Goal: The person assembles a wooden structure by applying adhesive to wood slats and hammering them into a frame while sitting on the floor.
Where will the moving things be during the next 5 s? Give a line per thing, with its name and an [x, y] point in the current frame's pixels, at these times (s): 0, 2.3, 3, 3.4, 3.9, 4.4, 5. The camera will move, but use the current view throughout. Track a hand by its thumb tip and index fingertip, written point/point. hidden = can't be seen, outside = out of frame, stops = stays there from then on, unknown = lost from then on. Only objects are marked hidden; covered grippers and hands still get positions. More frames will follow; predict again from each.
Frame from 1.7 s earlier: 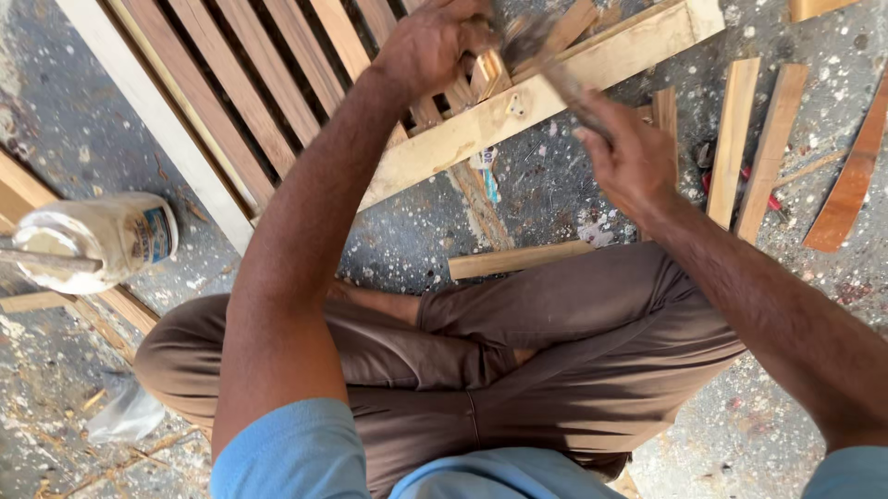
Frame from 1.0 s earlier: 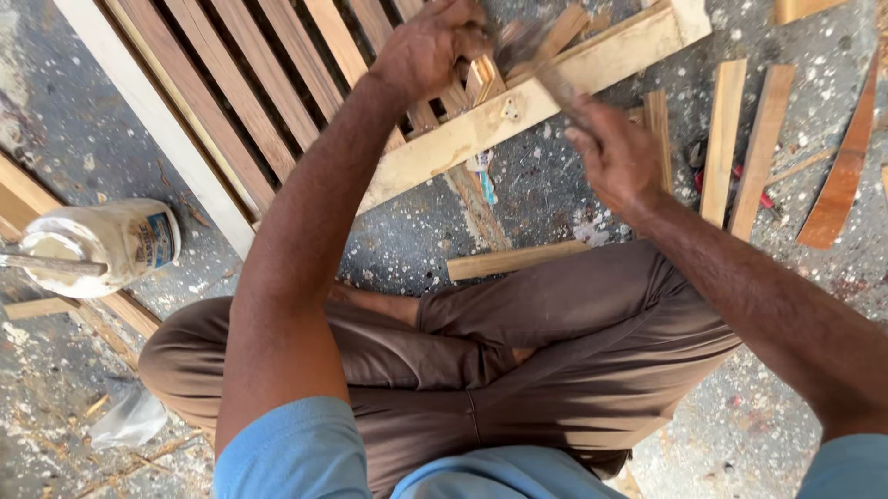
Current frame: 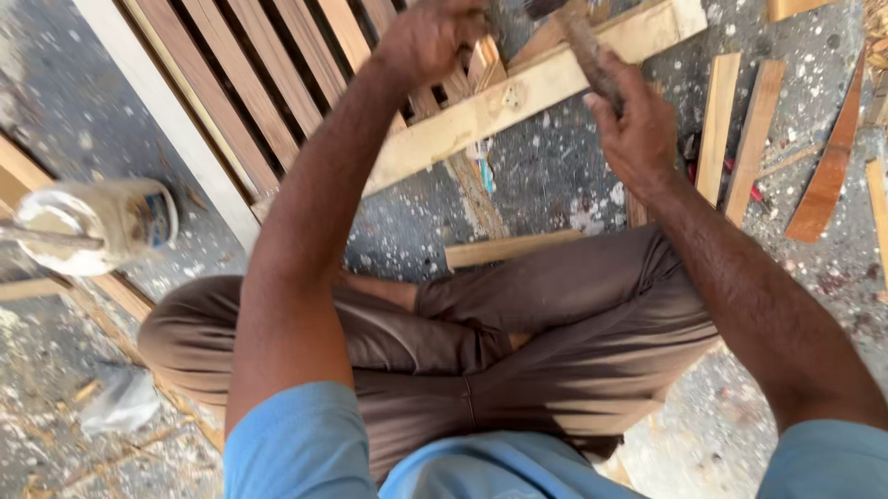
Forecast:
hammer with wooden handle: [583, 44] hidden [685, 145] [685, 145] [691, 136] [631, 115] [592, 104]
small striped plywood block: [484, 61] [499, 237] stops
left hand: [459, 50]/[487, 37] [525, 180]/[533, 168] [459, 112]/[461, 107] stops

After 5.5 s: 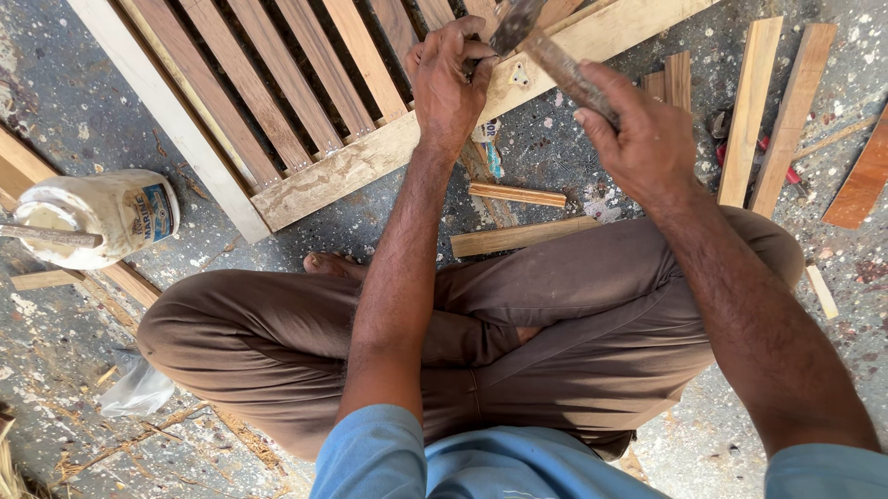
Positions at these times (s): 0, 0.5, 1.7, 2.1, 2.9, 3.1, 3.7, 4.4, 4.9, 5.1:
hammer with wooden handle: [558, 67] [551, 62] [553, 58] [537, 70] [557, 55] [548, 74] [546, 72] [555, 63] [560, 63] [566, 42]
left hand: [492, 54]/[478, 20] [487, 52]/[474, 22] [449, 31]/outside [448, 32]/outside [452, 36]/outside [452, 36]/outside [455, 36]/outside [457, 34]/outside [457, 43]/outside [455, 32]/outside
right hand: [575, 112]/[586, 68] [572, 113]/[581, 70] [562, 110]/[568, 66] [563, 112]/[565, 68] [573, 107]/[578, 70] [567, 113]/[574, 72] [565, 117]/[570, 80] [574, 111]/[578, 66] [573, 113]/[581, 64] [583, 101]/[590, 55]

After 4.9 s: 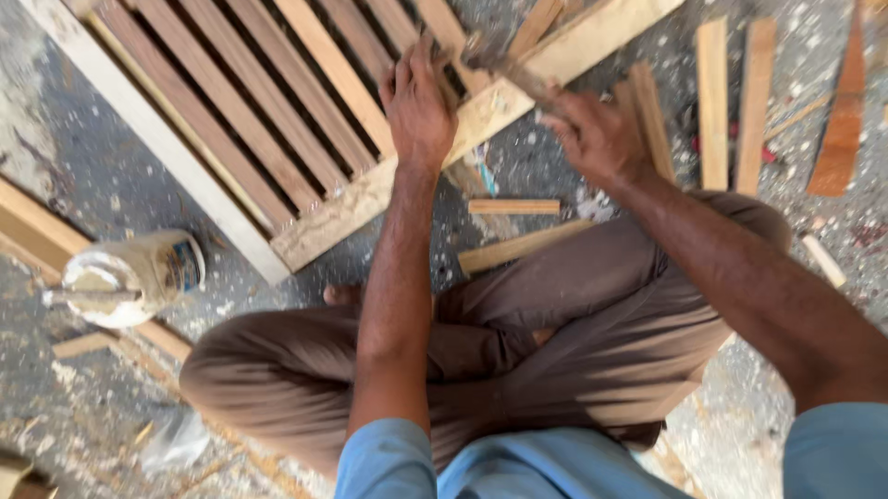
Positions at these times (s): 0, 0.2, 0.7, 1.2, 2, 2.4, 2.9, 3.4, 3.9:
hammer with wooden handle: [526, 82] [527, 64] [528, 85] [653, 53] [635, 63] [633, 51] [623, 55] [623, 46] [595, 15]
left hand: [434, 79]/[420, 31] [431, 71]/[421, 18] [441, 73]/[429, 26] [545, 137]/[547, 133] [542, 136]/[555, 130] [465, 58]/[471, 52] [477, 57]/[478, 56] stops
right hand: [545, 122]/[543, 79] [551, 111]/[550, 71] [550, 121]/[548, 88] outside/[639, 17] outside/[622, 8] outside/[616, 6] [611, 6]/[604, 10] [611, 10]/outside [594, 43]/outside

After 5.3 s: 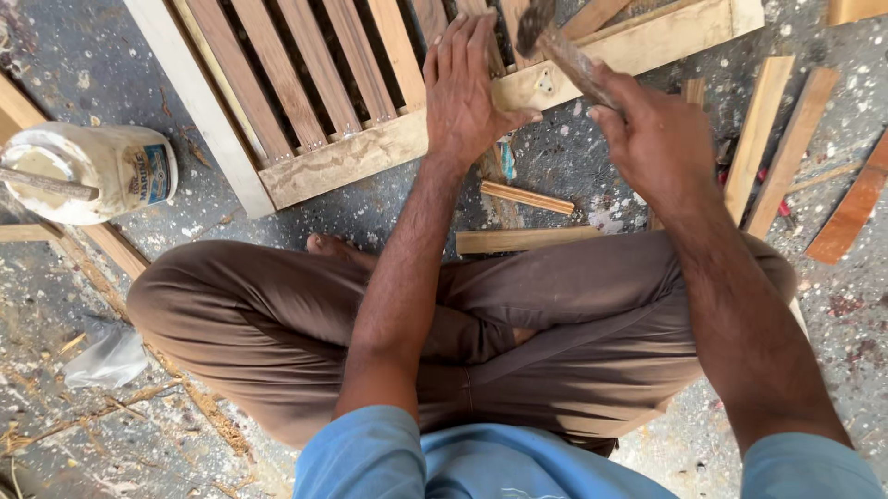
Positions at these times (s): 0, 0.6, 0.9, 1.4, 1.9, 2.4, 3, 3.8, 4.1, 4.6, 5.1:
hammer with wooden handle: [574, 67] [626, 57] [620, 47] [578, 51] [598, 32] [581, 64] [607, 40] [617, 42] [601, 54] [619, 28] [608, 47]
left hand: [535, 118]/[485, 17] [538, 115]/[482, 19] [541, 112]/[486, 13] [544, 108]/[487, 6] [546, 115]/[488, 11] [547, 109]/[490, 3] [554, 104]/[498, 1] [554, 100]/outside [553, 101]/outside [554, 100]/outside [558, 100]/outside
right hand: [596, 106]/[604, 63] [612, 91]/[624, 47] [619, 83]/[622, 43] [599, 89]/[600, 52] [604, 86]/[608, 44] [606, 98]/[611, 56] [616, 97]/[618, 69] [634, 91]/[637, 47] [631, 84]/[634, 52] [627, 86]/[631, 48] [635, 84]/[641, 40]

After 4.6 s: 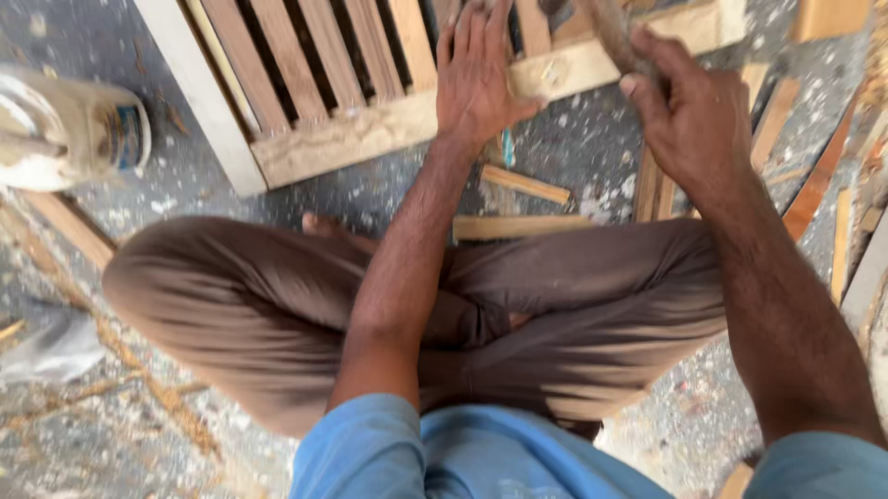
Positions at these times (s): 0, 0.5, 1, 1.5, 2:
hammer with wooden handle: [613, 35] [603, 51] [628, 23] [600, 67] [595, 52]

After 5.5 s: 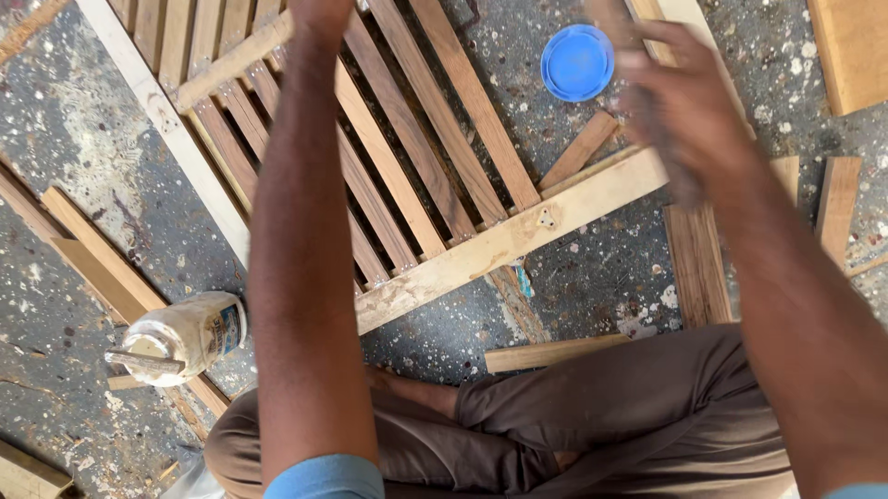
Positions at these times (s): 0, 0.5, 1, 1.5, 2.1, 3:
hammer with wooden handle: [638, 83] [845, 135] [801, 185] stops
small striped plywood block: hidden [507, 310] [503, 342] stops
short flat brown wood offcut: [579, 150] [579, 150] [567, 185] [568, 188] [571, 188] [488, 81]
slatted wooden frame: [386, 132] [386, 132] [386, 132] [385, 148] [387, 158] [401, 162]
left hand: [371, 7]/outside [504, 325]/[499, 290] [500, 295]/[475, 245] [498, 299]/[478, 250] [495, 304]/[477, 256] [498, 310]/[483, 261]
right hand: [629, 63]/[636, 27] [815, 115]/[857, 82] [583, 178]/[569, 162] [582, 182]/[567, 166] [588, 185]/[577, 159] [491, 90]/[495, 64]

